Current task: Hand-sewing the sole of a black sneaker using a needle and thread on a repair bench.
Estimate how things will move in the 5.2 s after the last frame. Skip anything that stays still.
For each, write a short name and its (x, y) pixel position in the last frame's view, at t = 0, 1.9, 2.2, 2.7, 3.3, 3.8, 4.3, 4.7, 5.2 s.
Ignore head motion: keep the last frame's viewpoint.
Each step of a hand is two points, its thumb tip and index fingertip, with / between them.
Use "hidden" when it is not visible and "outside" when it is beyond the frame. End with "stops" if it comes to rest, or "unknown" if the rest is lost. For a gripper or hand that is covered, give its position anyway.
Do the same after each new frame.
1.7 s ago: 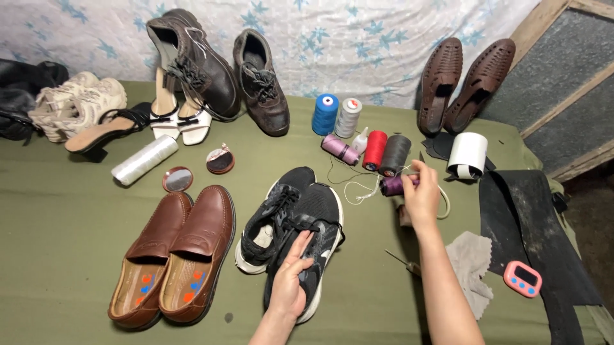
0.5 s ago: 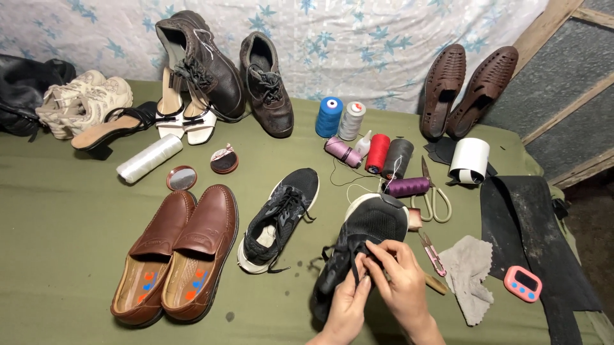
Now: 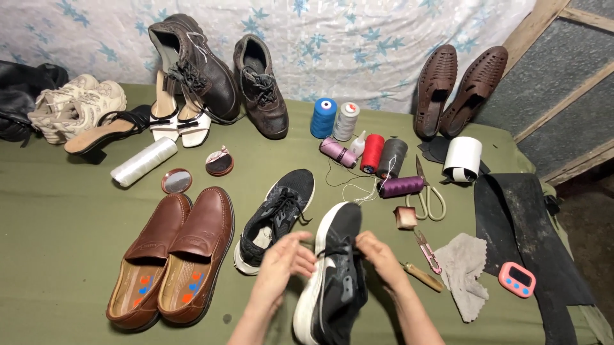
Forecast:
black sneaker with white sole: (333, 273) (318, 279) (325, 276) (322, 276) (320, 276) (321, 275) (318, 277) (318, 269) (335, 289)
right hand: (359, 242)/(356, 251) (349, 234)/(342, 236) (331, 253)/(331, 260) (343, 263)/(348, 271) (349, 245)/(347, 245) (366, 233)/(365, 225) (336, 260)/(329, 259) (320, 237)/(320, 233) (357, 245)/(354, 250)

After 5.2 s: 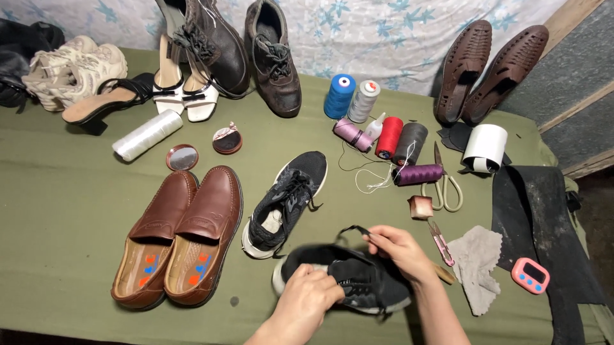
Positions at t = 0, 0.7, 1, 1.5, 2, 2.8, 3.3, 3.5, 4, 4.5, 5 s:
black sneaker with white sole: (345, 280) (359, 285) (359, 284) (355, 285) (352, 285) (349, 281) (353, 266) stops
left hand: (321, 304)/(335, 300) (353, 299)/(356, 289) (357, 301)/(359, 288) (358, 302)/(358, 297) (359, 300)/(356, 300) (362, 319)/(353, 311) (355, 285)/(337, 290) (344, 278)/(338, 289) (342, 281)/(345, 287) (343, 281)/(346, 286) (337, 283)/(337, 283)
right hand: (370, 236)/(366, 240) (455, 313)/(445, 315) (410, 300)/(405, 298) (376, 293)/(373, 292) (366, 298)/(364, 300) (364, 296)/(362, 300) (356, 289)/(349, 285) (358, 288)/(353, 286) (359, 283)/(354, 286) (351, 282)/(354, 279) (356, 278)/(355, 270)

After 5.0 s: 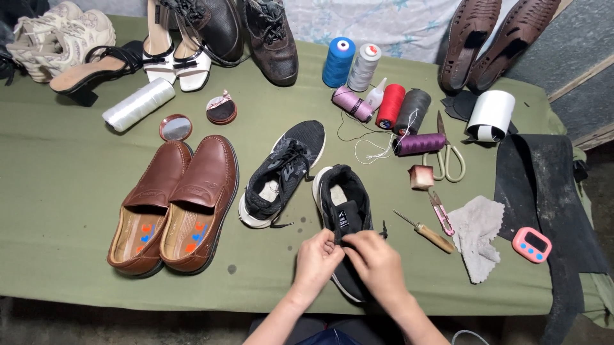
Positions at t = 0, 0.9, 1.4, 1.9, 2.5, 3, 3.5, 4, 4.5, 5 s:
black sneaker with white sole: (347, 230) (335, 242) stops
wooden-handled awl: (428, 233) (422, 230) (395, 253) (348, 258) (345, 255) (346, 256) (351, 261) (358, 269) (365, 272) (376, 279)
left hand: (335, 250)/(334, 250) (315, 250)/(318, 243) (315, 248)/(317, 246) (316, 248)/(316, 246) (312, 255)/(307, 252) (324, 256)/(308, 243) (312, 252)/(309, 248) (329, 257)/(330, 253) (332, 263)/(331, 257) (338, 267)/(342, 267)
right hand: (353, 245)/(352, 237) (437, 214)/(448, 204) (391, 259)/(391, 245) (351, 265)/(344, 255) (342, 262)/(336, 252) (345, 264)/(339, 250) (353, 271)/(347, 258) (361, 277)/(352, 263) (370, 282)/(363, 268) (381, 290)/(371, 278)

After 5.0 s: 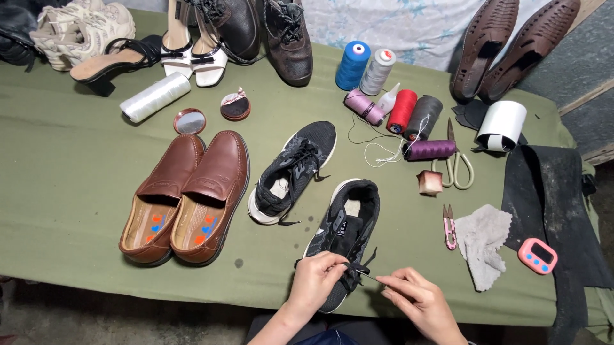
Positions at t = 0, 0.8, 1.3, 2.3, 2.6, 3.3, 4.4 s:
wooden-handled awl: (382, 281) (383, 276) (387, 272) (426, 234) stops
left hand: (344, 266)/(348, 267) (359, 266)/(344, 259) (330, 239)/(332, 243) (340, 247)/(337, 246) (326, 256)/(320, 250) (320, 252)/(322, 246) (330, 255)/(328, 250)
right hand: (386, 292)/(377, 280) (379, 283)/(379, 269) (380, 277)/(382, 262) (351, 247)/(349, 249) (336, 250)/(336, 247) (326, 247)/(327, 244) (332, 247)/(334, 242)

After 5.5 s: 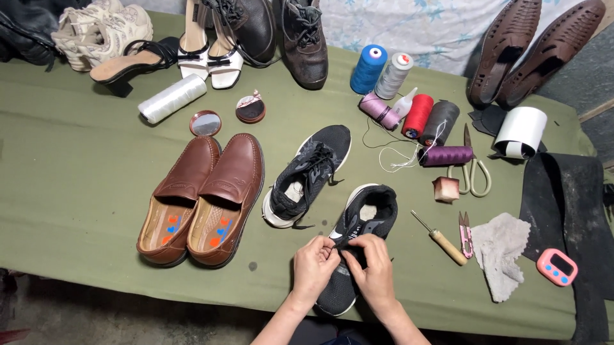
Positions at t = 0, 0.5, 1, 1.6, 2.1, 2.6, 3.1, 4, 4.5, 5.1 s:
left hand: (334, 254)/(333, 253) (333, 252)/(334, 252) (333, 253)/(333, 253) (336, 252)/(336, 251) (348, 258)/(345, 242) (346, 255)/(350, 253) (346, 256)/(353, 253) (338, 245)/(335, 250) (283, 215)/(285, 216) (269, 218)/(264, 202)
right hand: (346, 253)/(351, 242) (341, 250)/(341, 246) (342, 251)/(347, 243) (343, 248)/(343, 244) (363, 257)/(363, 251) (360, 258)/(362, 253) (354, 255)/(354, 250) (361, 255)/(348, 246) (372, 249)/(353, 244) (325, 268)/(327, 255)

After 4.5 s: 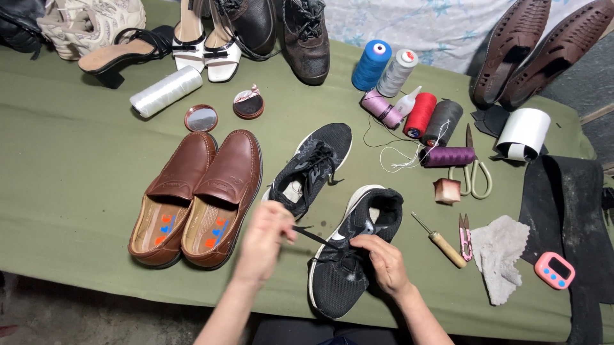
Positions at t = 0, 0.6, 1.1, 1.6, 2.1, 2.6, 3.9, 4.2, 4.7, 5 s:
left hand: (283, 216)/(285, 217) (269, 219)/(263, 202) (255, 227)/(251, 216) (270, 234)/(268, 218) (256, 237)/(262, 221) (253, 240)/(260, 225) (367, 269)/(368, 273) (365, 266)/(368, 267) (365, 263)/(365, 272) (364, 266)/(367, 272)
right hand: (373, 252)/(353, 246) (325, 270)/(327, 257) (350, 261)/(352, 260) (378, 251)/(385, 262) (325, 268)/(334, 271) (500, 220)/(482, 216) (378, 266)/(374, 262) (373, 263)/(366, 259) (377, 263)/(370, 251) (371, 267)/(368, 262)

